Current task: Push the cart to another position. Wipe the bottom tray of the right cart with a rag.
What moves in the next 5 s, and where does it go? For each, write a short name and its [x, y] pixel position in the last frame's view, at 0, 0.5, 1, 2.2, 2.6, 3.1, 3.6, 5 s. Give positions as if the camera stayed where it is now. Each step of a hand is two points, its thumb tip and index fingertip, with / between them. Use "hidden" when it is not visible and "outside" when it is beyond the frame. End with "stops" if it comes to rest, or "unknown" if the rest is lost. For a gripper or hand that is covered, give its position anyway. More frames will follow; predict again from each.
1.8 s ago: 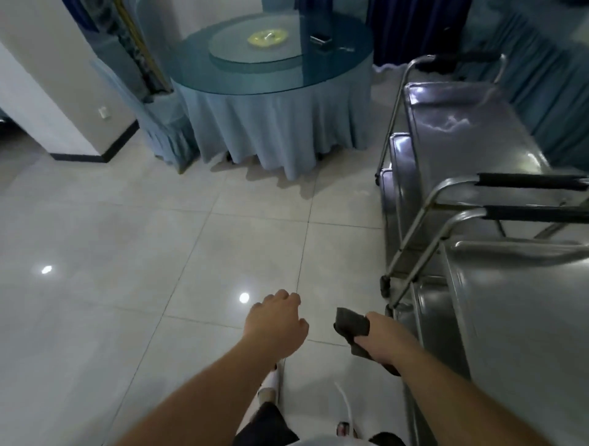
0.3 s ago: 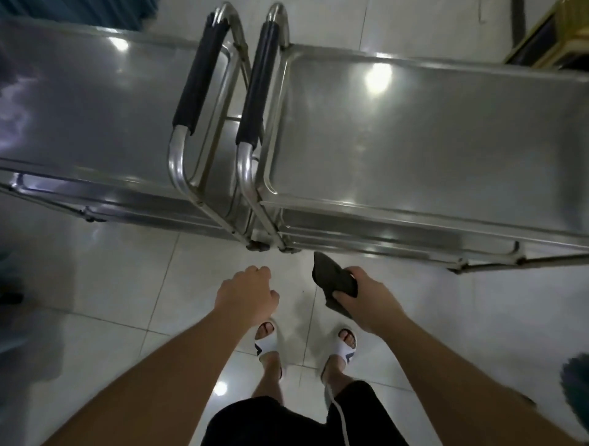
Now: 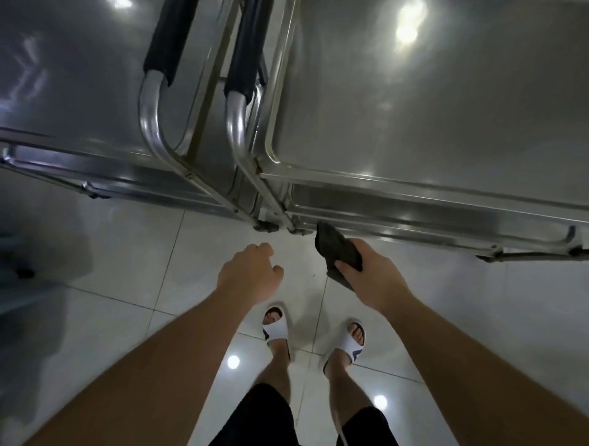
dark gray rag: [338, 252] [312, 207] [301, 191] [353, 160] [314, 126] [303, 201] [299, 183] [430, 207]
left hand: [277, 263]/[272, 247] [281, 204]/[271, 191] [277, 185]/[277, 190] [274, 186]/[274, 193] [276, 188]/[273, 196] [275, 185]/[274, 195] [275, 185]/[274, 193] [383, 200]/[374, 185]
right hand: [337, 261]/[342, 245] [312, 213]/[319, 201] [284, 197]/[278, 182] [349, 162]/[354, 150] [309, 130]/[316, 114] [297, 209]/[292, 191] [288, 188]/[286, 168] [427, 211]/[435, 191]

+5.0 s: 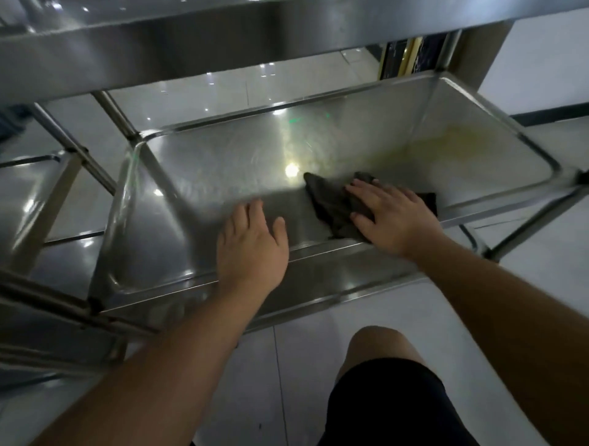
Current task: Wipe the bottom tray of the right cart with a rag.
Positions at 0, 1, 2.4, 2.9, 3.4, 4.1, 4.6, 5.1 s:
dark gray rag: [354, 206] [419, 194] [496, 169] [399, 205] [464, 136] [470, 184] [339, 141] [388, 184]
left hand: [275, 220]/[255, 208] [273, 238]/[249, 209] [322, 241]/[303, 215] [322, 243]/[303, 214] [324, 240]/[306, 213] [323, 240]/[307, 212] [326, 237]/[309, 208] [247, 234]/[233, 219]
right hand: [352, 212]/[349, 183] [417, 201]/[420, 174] [488, 161]/[491, 142] [406, 213]/[393, 183] [459, 138]/[475, 126] [474, 187]/[470, 169] [332, 146]/[341, 132] [381, 185]/[384, 164]

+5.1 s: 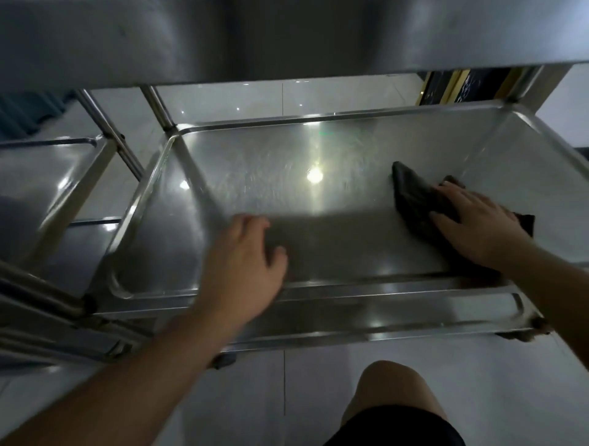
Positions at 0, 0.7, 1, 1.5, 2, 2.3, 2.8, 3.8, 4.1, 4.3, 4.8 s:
dark gray rag: [437, 211] [284, 231] [443, 214] [318, 239] [317, 241] [292, 265] [284, 289] [227, 302] [203, 323] [213, 330] [251, 301]
left hand: [278, 249]/[264, 230] [224, 249]/[207, 231] [221, 250]/[205, 227] [221, 253]/[201, 226] [222, 253]/[202, 225] [226, 252]/[205, 227] [223, 249]/[208, 226] [175, 381]/[158, 390] [174, 329]/[172, 333] [173, 331]/[167, 342] [169, 332]/[162, 343]
right hand: [431, 212]/[434, 189] [284, 243]/[279, 210] [428, 214]/[448, 196] [308, 242]/[323, 208] [306, 244]/[322, 211] [279, 283]/[293, 242] [284, 301]/[282, 277] [221, 303]/[228, 287] [175, 327]/[171, 313] [200, 335]/[198, 313] [242, 309]/[258, 286]

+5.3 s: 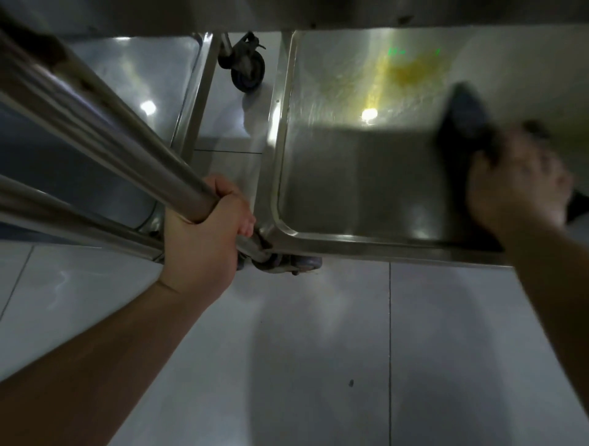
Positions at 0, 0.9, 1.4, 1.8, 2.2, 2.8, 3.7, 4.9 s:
dark gray rag: [483, 156] [358, 149] [301, 210] [397, 229] [515, 242] [558, 232] outside outside
left hand: [246, 205]/[231, 221] [242, 203]/[234, 217] [240, 198]/[237, 208] [254, 220]/[246, 221] [385, 304]/[371, 301] [550, 231]/[538, 222] [521, 218]/[501, 188] [526, 223]/[499, 197]
right hand: [477, 158]/[494, 140] [355, 154]/[351, 124] [287, 232]/[269, 198] [403, 248]/[381, 207] [517, 264]/[489, 215] [539, 257]/[513, 213] outside outside

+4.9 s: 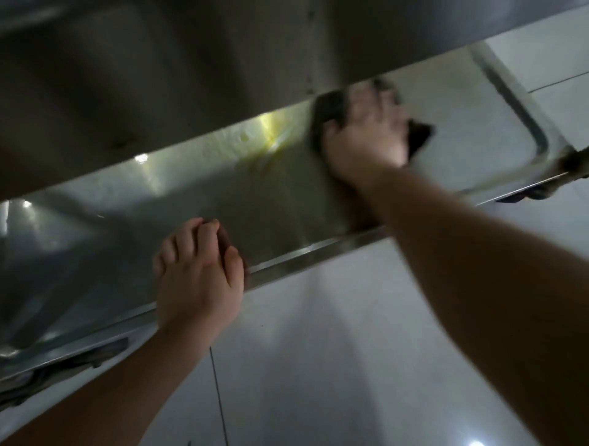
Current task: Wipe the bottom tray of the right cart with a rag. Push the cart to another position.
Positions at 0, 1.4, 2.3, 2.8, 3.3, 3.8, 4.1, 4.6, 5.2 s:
dark gray rag: [354, 124] [368, 147] [143, 255] [195, 251] [335, 225] [420, 286] outside hidden hidden
left hand: [229, 249]/[212, 230] [67, 300]/[44, 280] [61, 303]/[42, 276] [64, 300]/[41, 277] [63, 300]/[47, 277] [154, 373]/[158, 342] outside unknown
right hand: [334, 123]/[361, 89] [353, 151]/[375, 125] [144, 275]/[135, 233] [161, 277]/[189, 221] [328, 249]/[341, 202] [398, 280]/[413, 279] outside unknown

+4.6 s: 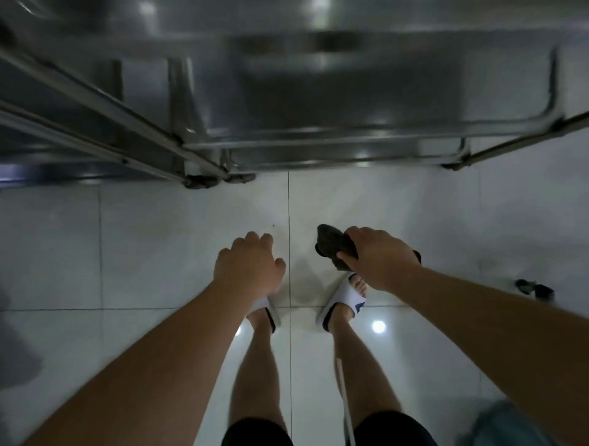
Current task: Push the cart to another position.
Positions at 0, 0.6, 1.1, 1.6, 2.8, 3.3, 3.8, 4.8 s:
dark gray rag: [337, 246] [524, 153] hidden hidden hidden hidden hidden outside
left hand: [278, 255]/[267, 239] [330, 160]/[300, 106] unknown
right hand: [338, 251]/[350, 244] [535, 170]/outside unknown

